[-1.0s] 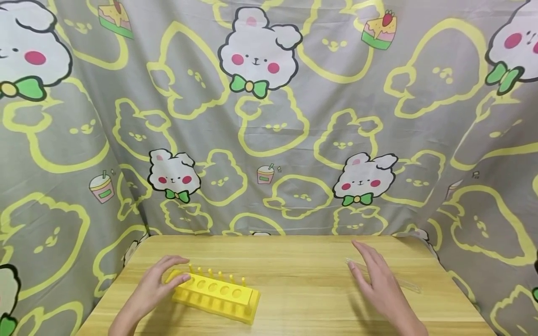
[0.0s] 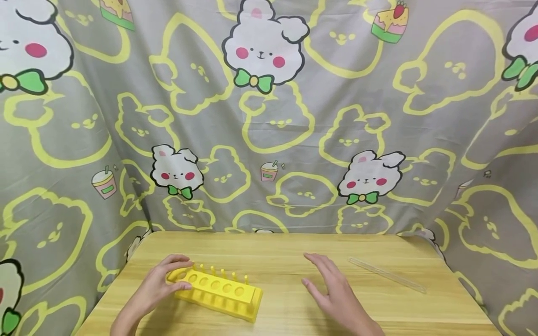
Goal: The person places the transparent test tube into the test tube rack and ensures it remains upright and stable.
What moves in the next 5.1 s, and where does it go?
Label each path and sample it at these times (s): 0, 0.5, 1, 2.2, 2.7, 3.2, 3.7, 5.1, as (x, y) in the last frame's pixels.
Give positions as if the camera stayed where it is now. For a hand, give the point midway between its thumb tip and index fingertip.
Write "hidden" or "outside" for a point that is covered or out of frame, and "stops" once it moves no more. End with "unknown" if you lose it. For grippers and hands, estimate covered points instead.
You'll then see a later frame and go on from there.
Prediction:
yellow test tube rack: (216, 289) (216, 289) (216, 289) (214, 289) (214, 288) (216, 288) (222, 286) (249, 282)
left hand: (192, 278) (191, 281) (190, 281) (190, 282) (190, 282) (191, 281) (198, 281) (225, 278)
right hand: (304, 269) (280, 275) (260, 281) (232, 297) (234, 297) (236, 294) (245, 292) (273, 284)

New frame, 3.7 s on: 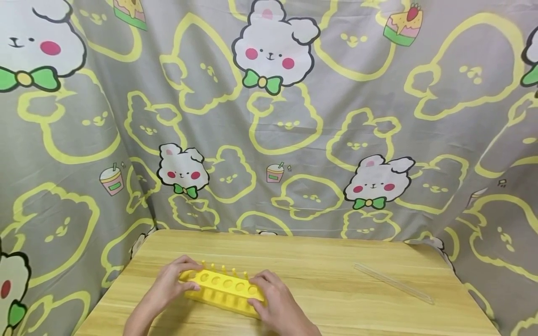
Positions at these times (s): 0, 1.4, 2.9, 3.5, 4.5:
yellow test tube rack: (224, 287) (251, 284) (278, 278) (285, 274) (290, 266)
left hand: (201, 281) (228, 279) (255, 271) (261, 266) (266, 258)
right hand: (247, 294) (277, 288) (306, 278) (312, 272) (315, 263)

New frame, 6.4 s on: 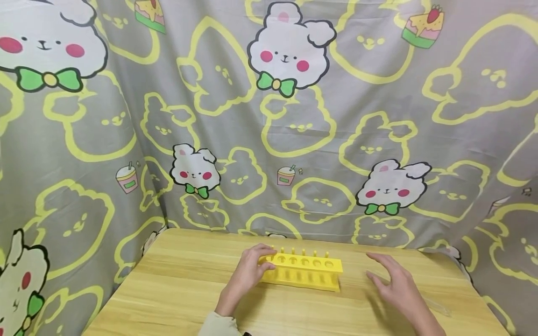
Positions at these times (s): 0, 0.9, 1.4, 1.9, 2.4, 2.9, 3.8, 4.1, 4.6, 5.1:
transparent test tube: (408, 292) (408, 292) (408, 292) (407, 292) (408, 291) (407, 291) (404, 277) (400, 272) (397, 269) (398, 267)
right hand: (370, 266) (385, 278) (386, 281) (391, 284) (392, 284) (392, 285) (395, 272) (396, 268) (396, 264) (397, 260)

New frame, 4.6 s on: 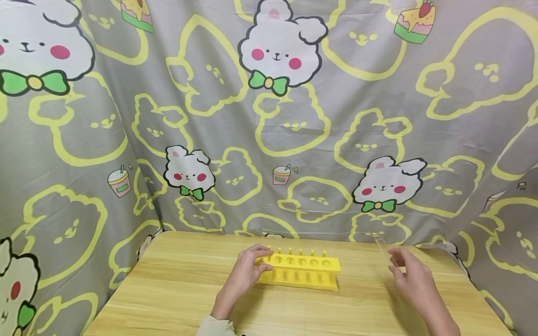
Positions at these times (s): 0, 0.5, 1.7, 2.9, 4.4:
transparent test tube: (394, 267) (394, 265) (388, 258) (383, 249) (366, 237)
right hand: (393, 261) (394, 258) (390, 250) (389, 241) (369, 229)

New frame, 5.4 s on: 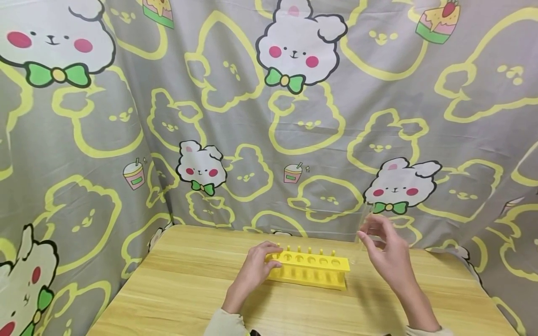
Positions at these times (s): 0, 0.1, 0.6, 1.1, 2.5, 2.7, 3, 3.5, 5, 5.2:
transparent test tube: (361, 233) (359, 233) (354, 231) (349, 230) (336, 228) (335, 228) (333, 228) (328, 229) (318, 233) (318, 234)
right hand: (365, 229) (363, 229) (358, 229) (353, 228) (338, 226) (336, 226) (335, 227) (330, 226) (318, 229) (317, 230)

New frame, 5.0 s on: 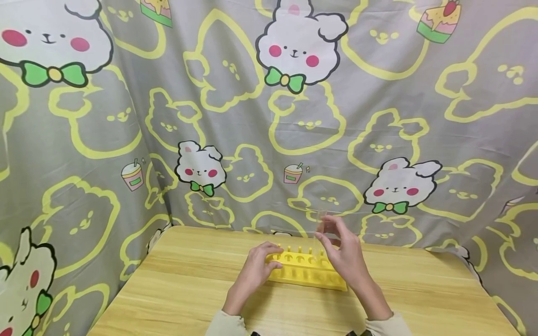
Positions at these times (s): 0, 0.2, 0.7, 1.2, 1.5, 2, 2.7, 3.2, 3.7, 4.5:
transparent test tube: (319, 233) (319, 234) (317, 237) (317, 240) (317, 241) (317, 242) (316, 246) stops
right hand: (319, 230) (318, 230) (318, 232) (317, 233) (317, 234) (317, 236) (316, 238) (315, 240) stops

